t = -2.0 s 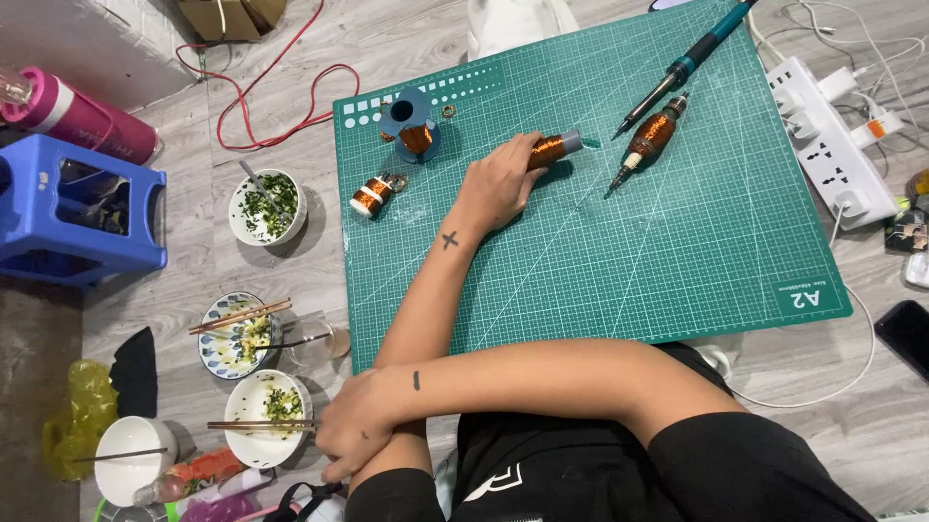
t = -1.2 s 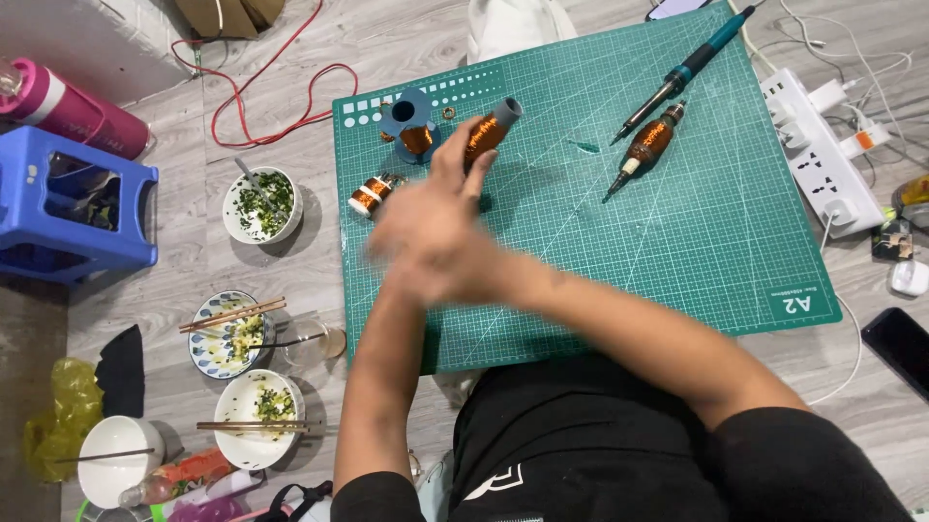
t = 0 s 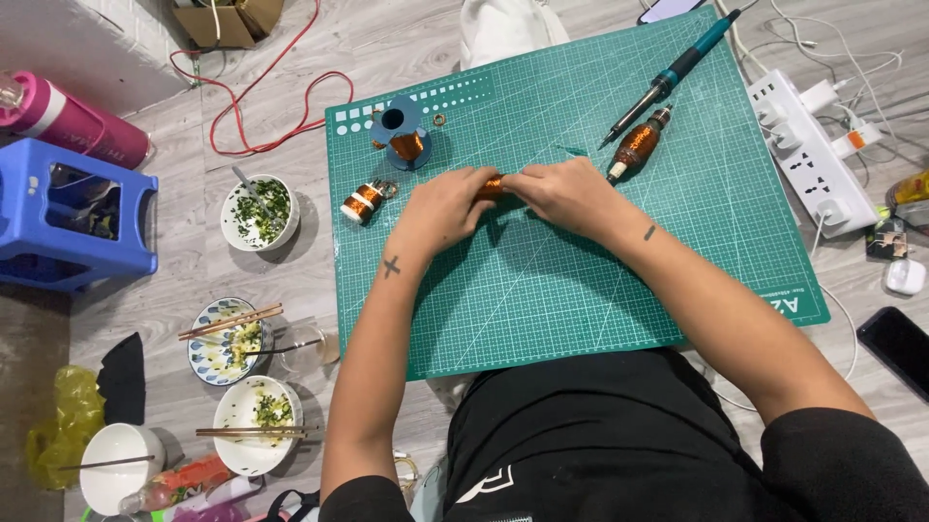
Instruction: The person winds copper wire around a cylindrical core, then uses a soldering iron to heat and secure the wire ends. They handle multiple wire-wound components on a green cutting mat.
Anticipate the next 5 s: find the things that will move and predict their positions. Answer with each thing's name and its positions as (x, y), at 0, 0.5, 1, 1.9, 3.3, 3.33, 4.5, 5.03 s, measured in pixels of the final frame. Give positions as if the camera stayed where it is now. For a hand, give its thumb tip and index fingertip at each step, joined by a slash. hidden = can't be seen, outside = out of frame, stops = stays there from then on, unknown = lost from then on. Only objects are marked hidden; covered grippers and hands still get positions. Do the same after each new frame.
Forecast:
grey tube wound with copper wire: (493, 187) (497, 192) (473, 155) (511, 194) (512, 198) (512, 198) (502, 169) (522, 196)
copper-wound motor armature: (639, 144) (639, 144) (639, 144) (639, 144) (639, 144) (639, 144) (639, 144) (617, 146)
left hand: (488, 203)/(494, 171) (483, 212)/(495, 159) (480, 167)/(476, 138) (496, 210)/(508, 178) (502, 215)/(512, 182) (502, 216)/(512, 182) (497, 187)/(494, 155) (513, 212)/(525, 172)
right hand: (516, 180)/(507, 180) (515, 161)/(504, 148) (510, 187)/(513, 193) (524, 169)/(521, 171) (527, 173)/(523, 179) (527, 171)/(524, 177) (527, 182)/(532, 184) (538, 162)/(534, 155)

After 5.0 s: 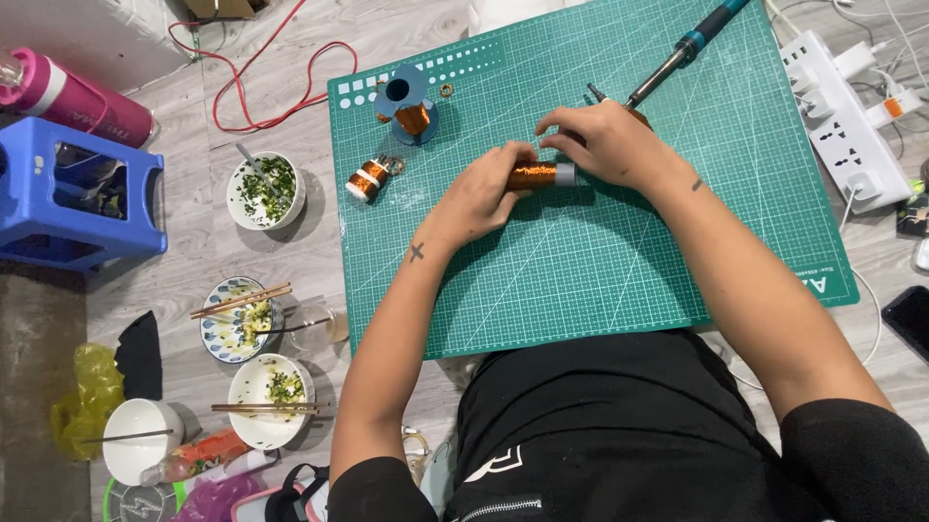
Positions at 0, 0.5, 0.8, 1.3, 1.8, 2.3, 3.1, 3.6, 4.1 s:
grey tube wound with copper wire: (531, 175) (521, 151) (517, 151) (475, 130) (413, 111) (458, 138) (524, 176) (489, 134) (519, 189)
left hand: (522, 192)/(534, 150) (527, 174)/(529, 136) (525, 173)/(526, 136) (487, 145)/(476, 112) (435, 124)/(410, 85) (482, 155)/(464, 107) (512, 193)/(521, 157) (495, 152)/(480, 119) (511, 207)/(510, 165)
right hand: (548, 138)/(544, 130) (610, 130)/(622, 86) (654, 155)/(660, 137) (660, 122)/(663, 108) (669, 131)/(665, 107) (579, 130)/(579, 54) (538, 148)/(530, 152) (531, 179)/(512, 186) (536, 138)/(524, 147)

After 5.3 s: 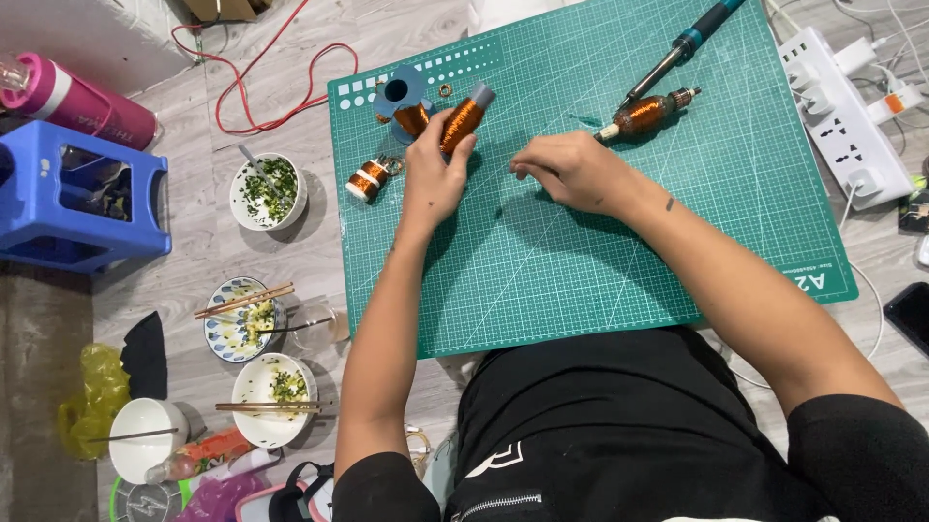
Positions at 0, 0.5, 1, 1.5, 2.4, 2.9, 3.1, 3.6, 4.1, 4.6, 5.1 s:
grey tube wound with copper wire: (462, 123) (525, 187) (476, 136) (482, 140) (511, 179) (502, 159) (493, 152) (491, 151) (491, 154) (504, 155) (509, 157)
left hand: (470, 134)/(462, 111) (519, 208)/(529, 173) (485, 151)/(486, 117) (483, 158)/(476, 126) (502, 202)/(520, 145) (529, 176)/(520, 150) (517, 154)/(510, 153) (519, 158)/(510, 151) (511, 165)/(508, 153) (516, 158)/(513, 147) (520, 162)/(517, 148)
right hand: (519, 162)/(513, 166) (538, 129)/(531, 134) (522, 163)/(517, 172) (519, 161)/(510, 166) (534, 151)/(522, 155) (528, 153)/(528, 163) (527, 156)/(524, 163) (529, 160)/(524, 165) (529, 157)/(524, 157) (531, 152)/(531, 151) (533, 144)/(535, 142)

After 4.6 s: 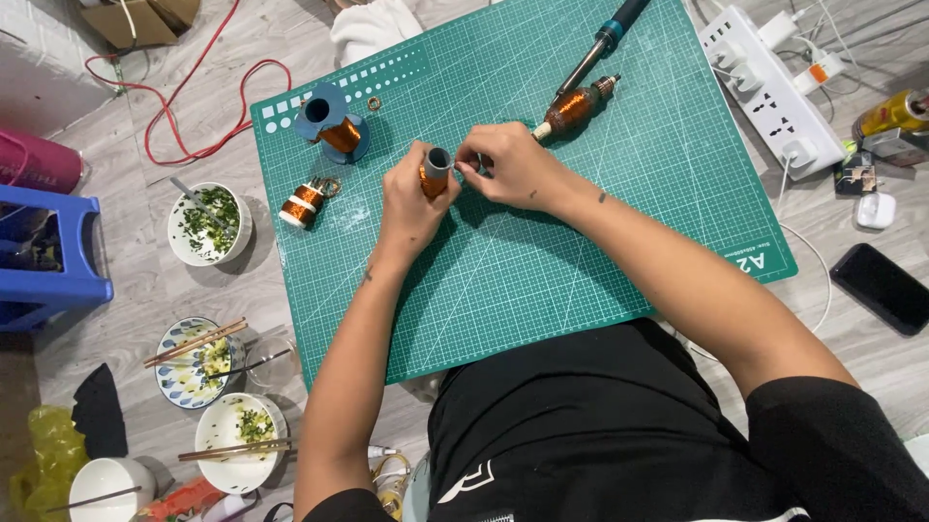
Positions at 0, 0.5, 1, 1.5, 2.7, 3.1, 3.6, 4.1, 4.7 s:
grey tube wound with copper wire: (434, 173) (440, 173) (443, 172) (421, 167) (424, 169) (428, 172) (424, 171) (422, 168) (414, 166)
left hand: (448, 173)/(442, 164) (453, 177)/(445, 164) (458, 173)/(445, 157) (441, 151)/(436, 153) (445, 154)/(439, 155) (445, 157)/(441, 155) (440, 156)/(440, 156) (449, 161)/(443, 164) (441, 158)/(434, 161)

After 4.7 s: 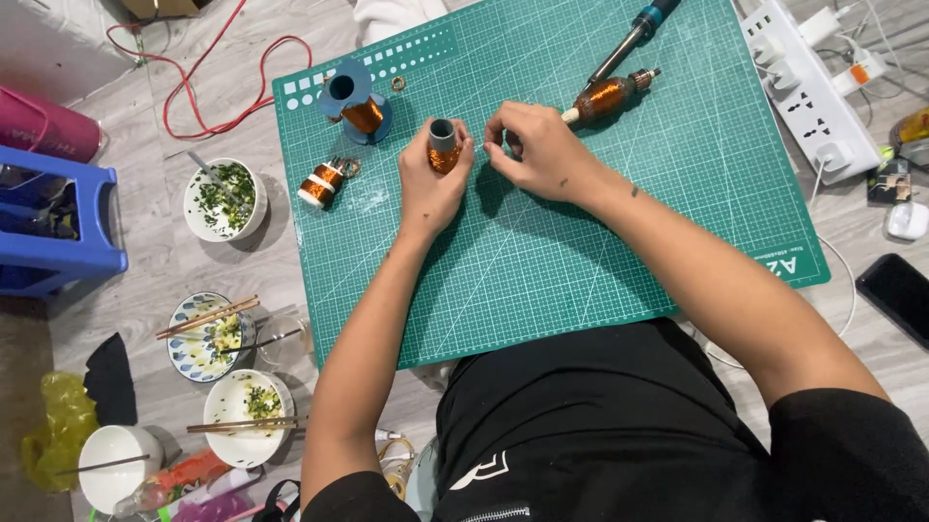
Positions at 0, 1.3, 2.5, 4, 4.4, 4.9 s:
grey tube wound with copper wire: (443, 148) (467, 160) (468, 166) (463, 168) (458, 165) (454, 164)
left hand: (470, 141)/(463, 144) (478, 151)/(479, 153) (475, 145)/(471, 158) (478, 149)/(475, 163) (488, 161)/(475, 157) (486, 156)/(479, 148)
right hand: (488, 145)/(493, 146) (495, 137)/(488, 135) (489, 154)/(483, 148) (495, 146)/(478, 125) (494, 152)/(481, 111) (491, 156)/(477, 111)

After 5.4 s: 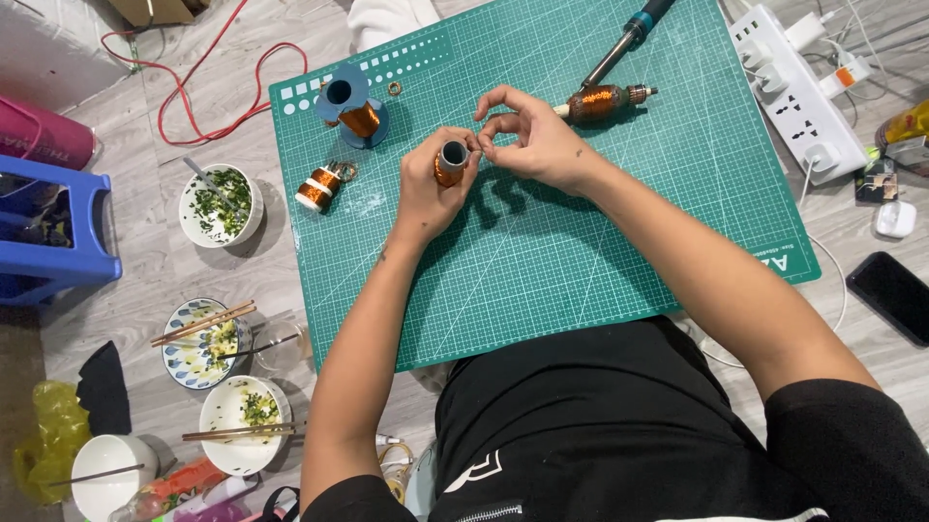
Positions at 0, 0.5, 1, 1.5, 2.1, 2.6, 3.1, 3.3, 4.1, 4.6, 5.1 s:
grey tube wound with copper wire: (450, 164) (456, 160) (427, 143) (439, 148) (431, 145) (435, 146) (439, 145) (436, 149) (487, 177) (471, 156) (454, 154)
copper-wound motor armature: (597, 103) (597, 103) (597, 103) (597, 103) (597, 103) (597, 103) (597, 103) (597, 103) (594, 105) (577, 115) (575, 122)
left hand: (480, 158)/(473, 150) (481, 154)/(476, 146) (463, 142)/(457, 143) (473, 151)/(461, 152) (464, 148)/(456, 149) (465, 157)/(456, 152) (452, 164)/(445, 133) (449, 166)/(429, 130) (476, 180)/(485, 148) (481, 178)/(477, 131) (473, 175)/(467, 130)
right hand: (484, 154)/(476, 117) (485, 143)/(483, 116) (493, 154)/(480, 112) (483, 154)/(465, 118) (483, 165)/(462, 115) (488, 159)/(476, 157) (487, 172)/(488, 171) (486, 176)/(495, 174) (498, 142)/(495, 136) (603, 70)/(601, 62) (624, 113)/(569, 96)

